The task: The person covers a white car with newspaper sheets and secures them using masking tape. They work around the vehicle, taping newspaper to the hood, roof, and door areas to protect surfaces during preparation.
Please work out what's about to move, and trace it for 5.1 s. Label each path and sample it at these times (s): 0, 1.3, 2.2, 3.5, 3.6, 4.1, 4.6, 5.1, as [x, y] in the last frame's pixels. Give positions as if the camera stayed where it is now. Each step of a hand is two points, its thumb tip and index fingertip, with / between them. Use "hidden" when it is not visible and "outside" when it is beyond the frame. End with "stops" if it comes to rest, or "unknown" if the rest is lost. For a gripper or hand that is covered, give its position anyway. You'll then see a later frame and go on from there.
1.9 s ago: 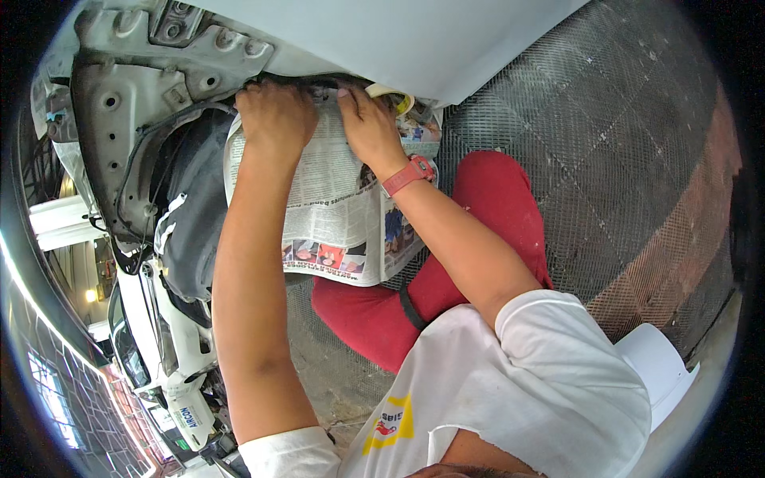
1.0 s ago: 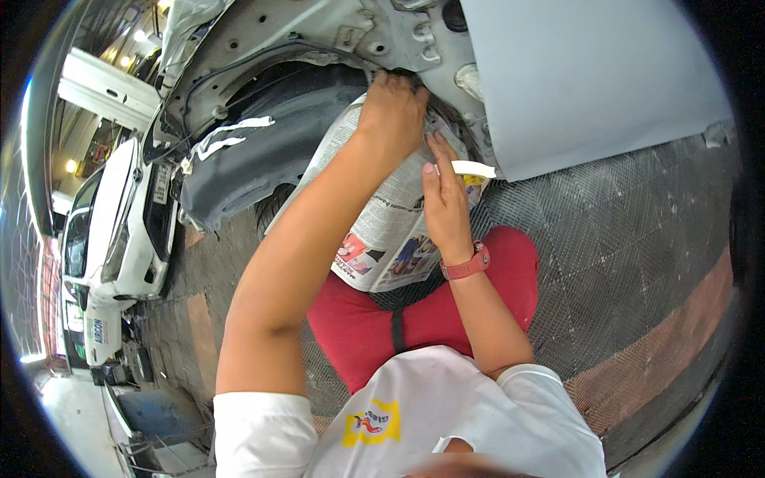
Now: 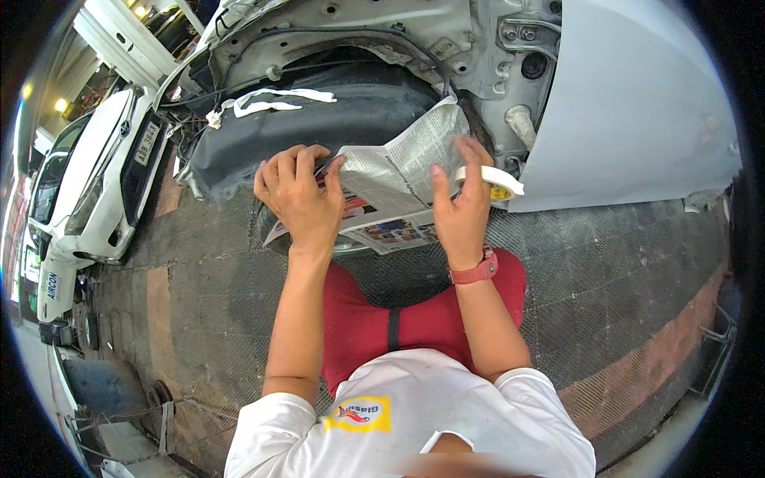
masking tape roll: [491, 183] [453, 239] hidden [420, 251] [411, 267] [409, 280] [432, 279] [427, 285]
long masking tape strip: hidden [378, 225] [338, 150] stops
short masking tape strip: hidden hidden hidden hidden hidden [293, 238] [268, 195] hidden
left hand: [335, 158]/[325, 157] [329, 207]/[326, 208] [279, 173]/[265, 184] [408, 259]/[403, 241] [401, 263]/[396, 254] [277, 237]/[277, 237] [278, 192]/[264, 193] [285, 179]/[259, 168]
right hand: [431, 169]/[454, 137] [450, 247]/[449, 237] [404, 114]/[424, 105] [420, 280]/[436, 219] [411, 290]/[417, 233] [404, 305]/[395, 295] [429, 291]/[427, 289] [421, 299]/[420, 296]

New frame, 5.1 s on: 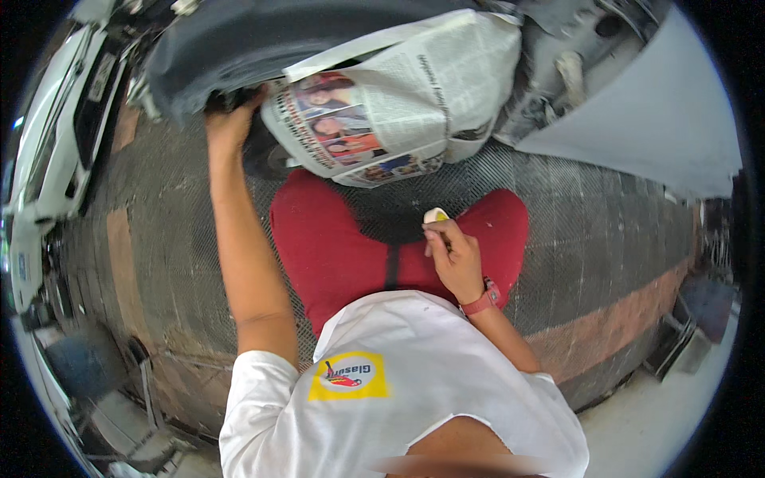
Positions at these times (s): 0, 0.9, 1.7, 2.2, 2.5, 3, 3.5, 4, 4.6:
masking tape roll: [436, 219] [484, 205] [507, 272] [582, 388] [560, 422] [639, 388] [682, 358] hidden hidden
newspaper sheet with group photos: [388, 105] [395, 99] [443, 109] stops
left hand: [266, 86]/[232, 75] [245, 103]/[237, 98] [282, 209]/[252, 175] unknown
right hand: [429, 234]/[426, 230] [482, 210]/[479, 213] [482, 287]/[491, 247] [563, 393]/[587, 351] [550, 425]/[580, 406] [516, 421]/[530, 416] [684, 353]/[683, 354] unknown

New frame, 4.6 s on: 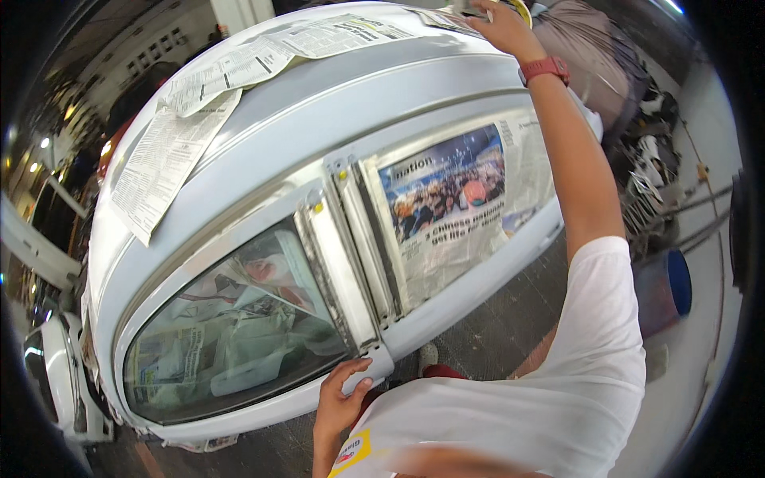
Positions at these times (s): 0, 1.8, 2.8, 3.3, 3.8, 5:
masking tape roll: [518, 12] outside outside [166, 470] [66, 380] hidden
newspaper sheet with man's portrait: [448, 19] outside outside hidden [132, 467] [96, 431]
pink newspaper sheet: hidden hidden outside outside [102, 422] [71, 384]
left hand: [371, 382]/[368, 363] outside unknown
right hand: [470, 18]/[474, 5] outside outside/[156, 477] [154, 463]/[156, 458] [66, 378]/[55, 372] [112, 435]/[112, 425]

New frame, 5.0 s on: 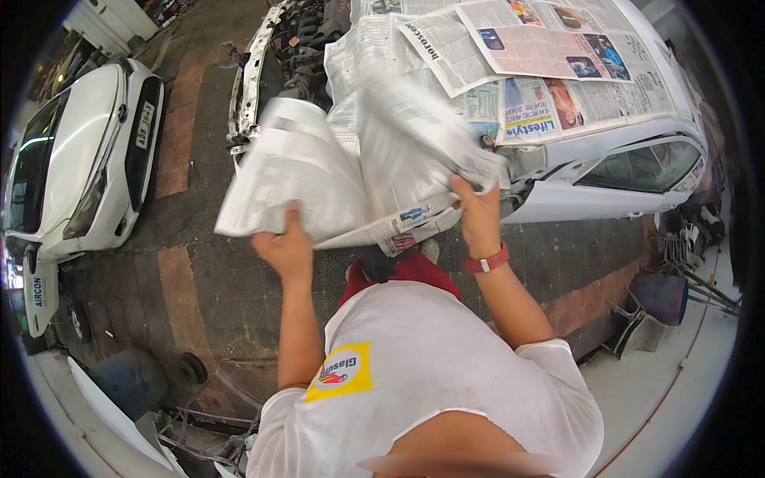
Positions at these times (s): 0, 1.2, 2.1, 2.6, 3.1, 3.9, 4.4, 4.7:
masking tape roll: hidden [333, 192] hidden hidden hidden [513, 279] [498, 247] [494, 227]
newspaper sheet with man's portrait: [299, 179] [240, 188] [232, 219] [258, 339] [318, 329] [345, 291] [373, 255] [388, 236]
gray text newspaper sheet: [412, 143] [286, 155] [423, 71] hidden hidden hidden hidden hidden
left hand: [294, 202]/[289, 206] [236, 220]/[234, 209] [113, 352]/[110, 351] [170, 440]/[153, 434] [251, 332]/[242, 337] [206, 282]/[201, 265] [284, 216]/[277, 212] [283, 198]/[267, 201]
right hand: [452, 183]/[464, 161] [287, 234]/[315, 224] [552, 5]/[554, 15] unknown

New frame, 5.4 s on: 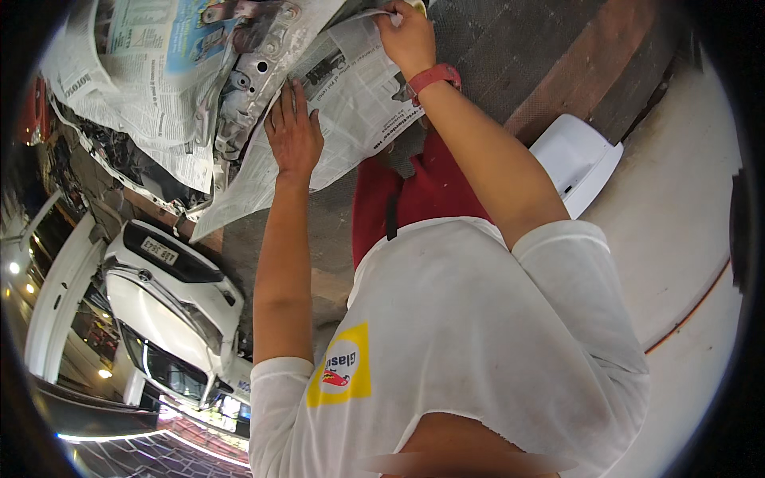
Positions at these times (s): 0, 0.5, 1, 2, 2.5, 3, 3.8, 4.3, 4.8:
masking tape roll: [412, 8] [410, 34] [386, 19] [441, 45] [387, 18] [394, 27] [372, 25] [374, 50] [371, 32]
newspaper sheet with man's portrait: [329, 119] [311, 129] [310, 121] [311, 115] [308, 117] [306, 118] [299, 123] [313, 120] [302, 131]
left hand: [315, 112]/[298, 81] [316, 86]/[291, 69] [350, 88]/[337, 56] [352, 62]/[340, 30] [345, 62]/[340, 31] [348, 69]/[349, 33] [352, 73]/[350, 39] [311, 147]/[297, 115] [302, 130]/[277, 95]
right hand: [377, 15]/[381, 10] [378, 42]/[385, 33] [347, 36]/[352, 21] [412, 46]/[416, 40] [354, 26]/[352, 19] [350, 33]/[348, 24] [336, 42]/[336, 38] [324, 67]/[328, 50] [320, 49]/[326, 41]

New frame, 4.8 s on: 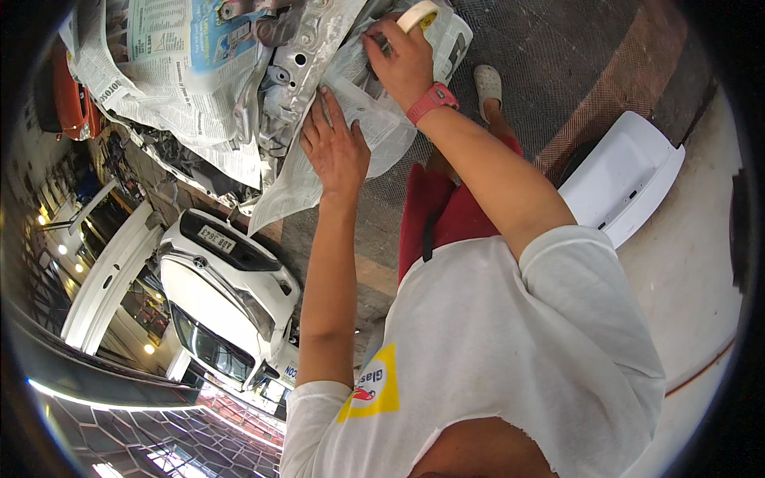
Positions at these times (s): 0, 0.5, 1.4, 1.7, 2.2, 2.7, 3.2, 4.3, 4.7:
masking tape roll: [417, 18] [383, 30] [364, 47] [367, 71] [362, 56] [366, 61] [368, 59] [357, 57] [387, 64]
newspaper sheet with man's portrait: [353, 125] [354, 128] [354, 124] [346, 127] [346, 135] [344, 139] [342, 141] [362, 120] [367, 119]
left hand: [354, 124]/[323, 88] [359, 108]/[325, 82] [366, 118]/[333, 87] [336, 174]/[310, 165] [305, 157]/[299, 150] [309, 165]/[303, 154] [312, 159]/[299, 141] [338, 144]/[295, 139] [333, 142]/[296, 141]
right hand: [364, 39]/[369, 30] [367, 71]/[349, 60] [354, 89]/[338, 78] [351, 106]/[333, 89] [328, 96]/[332, 90] [329, 98]/[331, 82] [333, 87]/[332, 73] [328, 104]/[323, 86] [357, 116]/[341, 85]

